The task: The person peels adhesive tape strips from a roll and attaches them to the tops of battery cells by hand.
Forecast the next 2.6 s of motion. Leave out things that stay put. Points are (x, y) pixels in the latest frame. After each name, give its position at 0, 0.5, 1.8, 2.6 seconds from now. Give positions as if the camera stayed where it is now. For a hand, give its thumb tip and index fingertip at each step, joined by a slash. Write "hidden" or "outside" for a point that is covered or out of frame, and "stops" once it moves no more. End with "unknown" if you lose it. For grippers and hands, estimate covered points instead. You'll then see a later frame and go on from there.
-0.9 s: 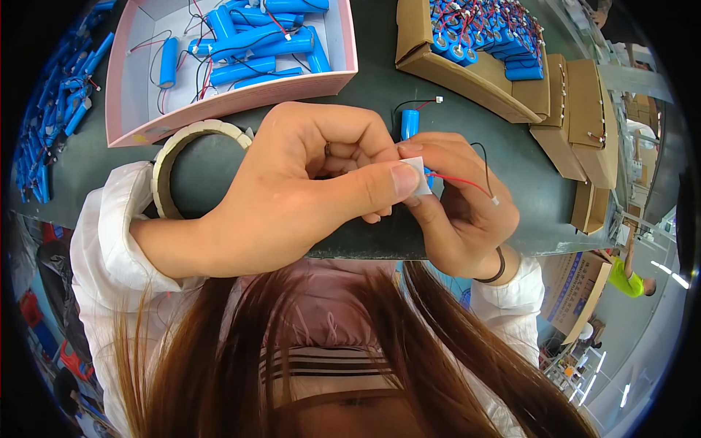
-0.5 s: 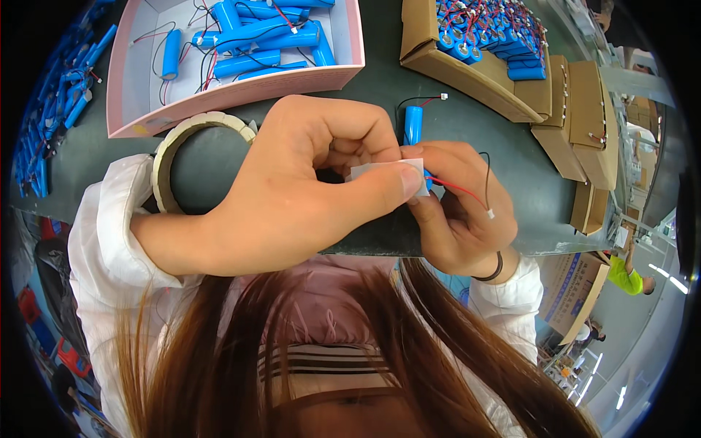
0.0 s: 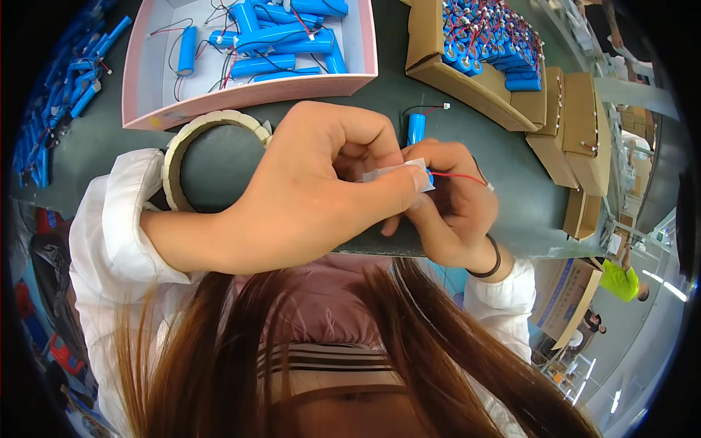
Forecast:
blue battery cell with wires: (428, 180) hidden (462, 55) hidden
white adhesive tape strip: (407, 174) (410, 186) (480, 27) hidden
left hand: (419, 179)/(389, 191) (421, 201)/(396, 200) (406, 252)/(408, 248) (384, 216)/(381, 208)
right hand: (398, 196)/(403, 162) (429, 160)/(417, 169) (518, 9)/(440, 13) outside

